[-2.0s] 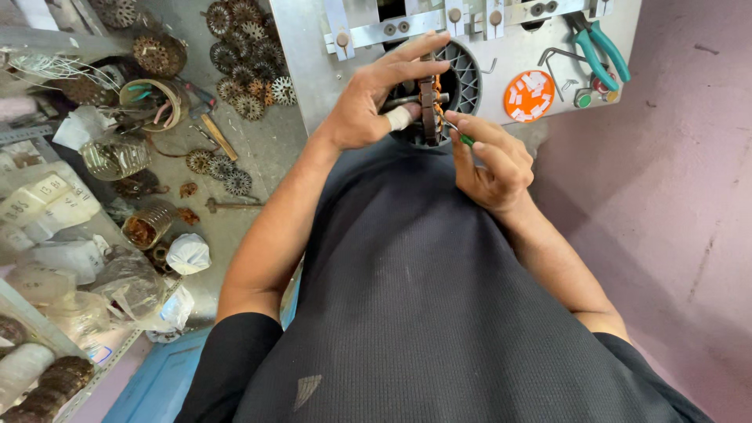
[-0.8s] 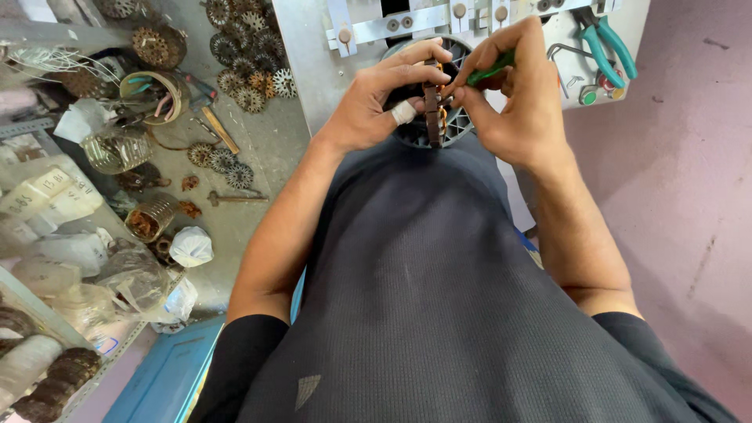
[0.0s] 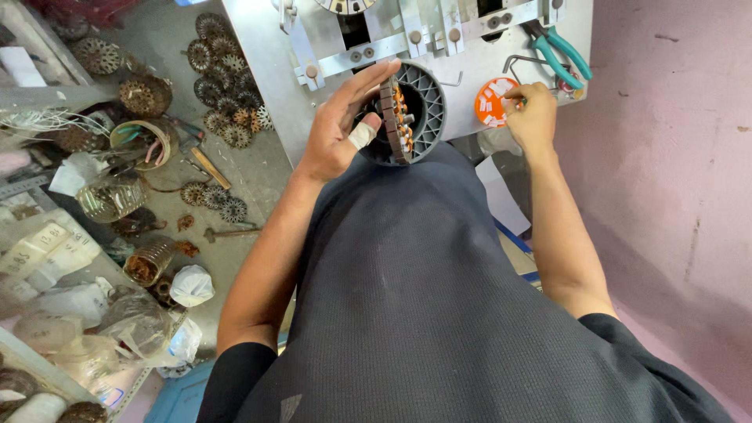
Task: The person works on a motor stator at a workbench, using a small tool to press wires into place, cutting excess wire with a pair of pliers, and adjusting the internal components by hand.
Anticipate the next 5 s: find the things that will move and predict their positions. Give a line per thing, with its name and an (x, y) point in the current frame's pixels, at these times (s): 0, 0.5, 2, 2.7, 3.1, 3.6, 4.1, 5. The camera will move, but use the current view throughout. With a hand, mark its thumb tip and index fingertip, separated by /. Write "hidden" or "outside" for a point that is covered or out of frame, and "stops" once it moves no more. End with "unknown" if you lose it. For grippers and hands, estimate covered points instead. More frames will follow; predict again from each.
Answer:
motor stator with copper windings: (396, 120) (397, 108) (397, 108) (397, 108) (393, 128) (399, 127) (399, 134) (400, 137)
green-handled screwdriver: (517, 102) (510, 105) (485, 170) (448, 164) (446, 153) (437, 155) (438, 134) (450, 105)
small white insulation piece: hidden hidden (430, 150) (414, 135) (407, 128) (403, 131) hidden hidden
left hand: (379, 121)/(385, 63) (372, 117)/(376, 77) (416, 158)/(413, 147) (395, 161)/(398, 151) (379, 141)/(393, 92) (383, 137)/(400, 106) (385, 131)/(401, 108) (386, 141)/(403, 106)
right hand: (510, 99)/(508, 92) (501, 106)/(505, 101) (445, 140)/(441, 135) (422, 151)/(425, 147) (413, 133)/(418, 124) (410, 133)/(411, 129) (410, 137)/(412, 128) (413, 132)/(418, 114)

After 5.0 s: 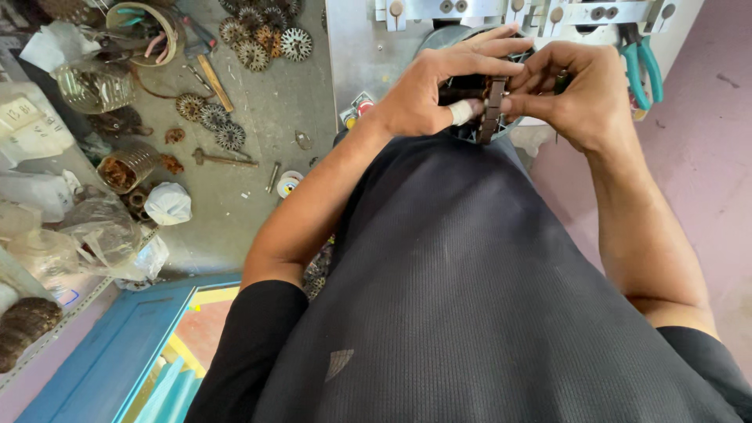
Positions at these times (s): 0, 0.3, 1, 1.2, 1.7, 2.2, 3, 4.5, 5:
motor stator with copper windings: (492, 103) (492, 100) (512, 86) (518, 91) (515, 84) (512, 94) (510, 95) (539, 90) (553, 62)
green-handled screwdriver: (560, 82) (547, 100) (596, 99) (565, 123) (507, 150) (544, 135) (573, 79) hidden hidden
left hand: (474, 105)/(518, 69) (468, 103)/(511, 70) (500, 140)/(529, 33) (506, 138)/(534, 39) (476, 95)/(521, 66) (482, 100)/(517, 74) (472, 92)/(515, 73) (491, 89)/(529, 25) (543, 92)/(557, 82)
right hand: (506, 101)/(518, 83) (505, 100)/(515, 93) (585, 92)/(633, 83) (540, 116)/(614, 103) (499, 136)/(491, 154) (528, 113)/(561, 141) (542, 84)/(586, 73) (555, 112)/(561, 114) (564, 108)/(574, 100)

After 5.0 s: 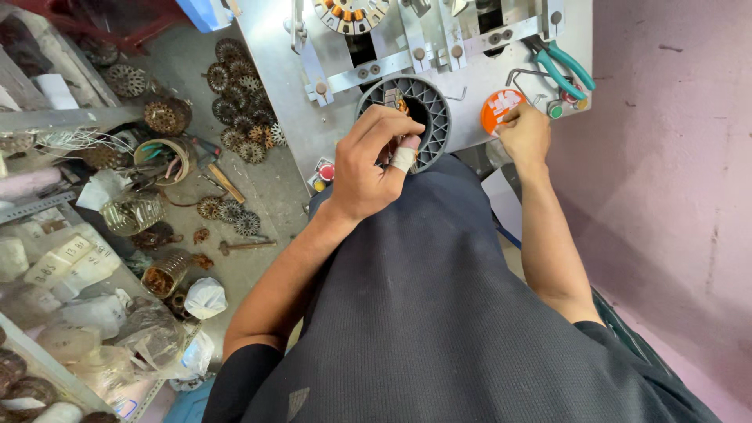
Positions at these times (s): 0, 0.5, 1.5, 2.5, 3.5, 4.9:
motor stator with copper windings: (397, 106) (397, 106) (397, 106) (397, 106) (397, 106) (392, 150)
green-handled screwdriver: hidden hidden (470, 171) (476, 141) (453, 174) (449, 172)
small white insulation piece: hidden hidden (419, 151) (389, 147) (406, 164) (408, 150)
left hand: (411, 138)/(414, 129) (412, 143)/(416, 136) (413, 157)/(407, 145) (381, 152)/(376, 147) (397, 168)/(394, 154) (389, 160)/(402, 127)
right hand: (500, 125)/(507, 116) (505, 120)/(516, 116) (431, 147)/(434, 141) (448, 134)/(447, 126) (413, 172)/(416, 158) (413, 152)/(417, 146)

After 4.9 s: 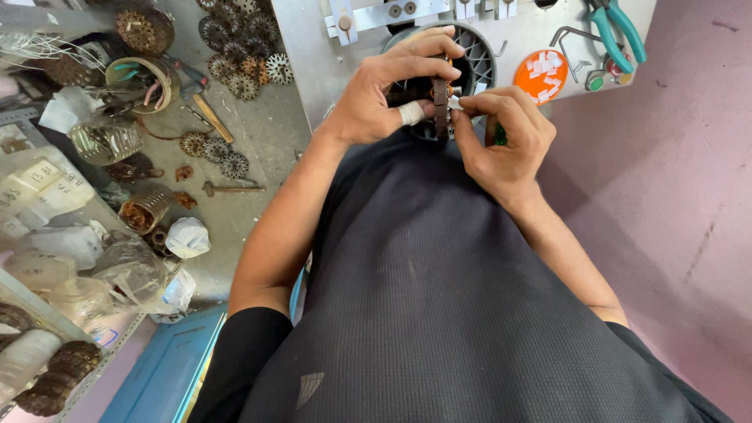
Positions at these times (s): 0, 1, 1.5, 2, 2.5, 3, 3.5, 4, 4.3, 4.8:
motor stator with copper windings: (443, 101) (436, 108) (425, 112) (422, 107) (433, 101) (446, 97) (448, 99) (446, 94) (446, 101) (443, 95)
green-handled screwdriver: (499, 134) (507, 102) (501, 76) (488, 93) (547, 83) (483, 134) (482, 122) (523, 78) (506, 52) (541, 87)
left hand: (427, 113)/(454, 74) (427, 107)/(452, 76) (426, 112)/(451, 73) (424, 109)/(450, 76) (453, 149)/(459, 45) (424, 108)/(451, 56) (428, 104)/(454, 74) (423, 100)/(455, 66) (429, 96)/(454, 68) (421, 100)/(450, 67)
right hand: (458, 106)/(468, 100) (459, 111)/(458, 94) (453, 103)/(461, 88) (451, 98)/(461, 85) (554, 75)/(582, 61) (469, 120)/(505, 125) (467, 112)/(498, 131) (486, 83)/(543, 42) (480, 72)/(513, 11) (508, 86)/(552, 66)

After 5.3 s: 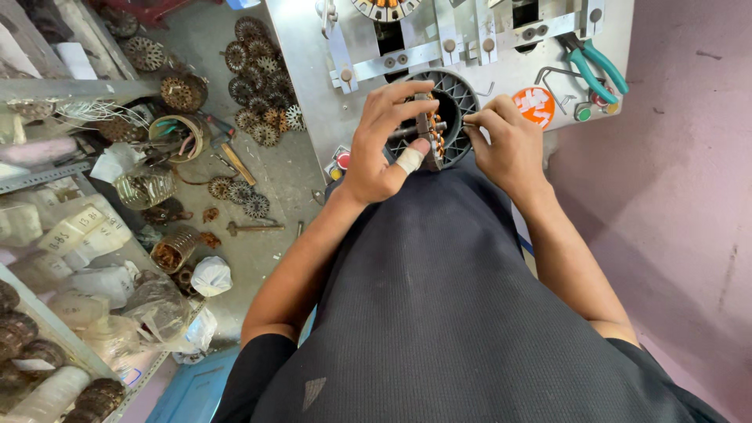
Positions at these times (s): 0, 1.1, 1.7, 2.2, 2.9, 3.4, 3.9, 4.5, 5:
motor stator with copper windings: (429, 132) (426, 114) (425, 129) (428, 132) (427, 139) (424, 142) (425, 137) (426, 135) (433, 130)
green-handled screwdriver: hidden (484, 163) (482, 150) (473, 157) (482, 127) (475, 106) (467, 118) (522, 110) (473, 160)
small white insulation piece: hidden (438, 158) (438, 131) (438, 135) hidden hidden hidden hidden hidden
left hand: (421, 146)/(431, 107) (431, 166)/(427, 154) (410, 134)/(423, 89) (413, 135)/(436, 105) (415, 141)/(433, 108) (419, 144)/(432, 111) (414, 141)/(428, 101) (446, 173)/(438, 83) (415, 138)/(437, 91)
right hand: (468, 127)/(469, 119) (447, 163)/(451, 149) (447, 136)/(448, 126) (445, 138)/(450, 133) (447, 142)/(444, 126) (442, 138)/(444, 123) (446, 139)/(451, 125) (520, 105)/(545, 89) (455, 150)/(489, 149)

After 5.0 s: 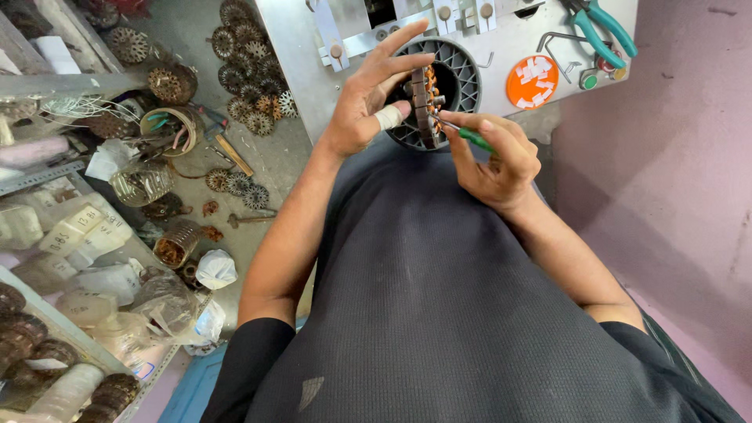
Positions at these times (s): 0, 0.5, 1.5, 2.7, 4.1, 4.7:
green-handled screwdriver: (470, 136) (454, 119) (451, 121) (548, 88) (467, 134) (462, 136)
left hand: (408, 117)/(428, 62) (408, 115)/(427, 79) (411, 108)/(429, 78) (412, 94)/(430, 63) (397, 122)/(419, 75) (404, 125)/(421, 85)
right hand: (451, 127)/(485, 123) (443, 111)/(467, 116) (433, 108)/(456, 114) (538, 77)/(542, 78) (434, 116)/(437, 106) (430, 118)/(436, 113)

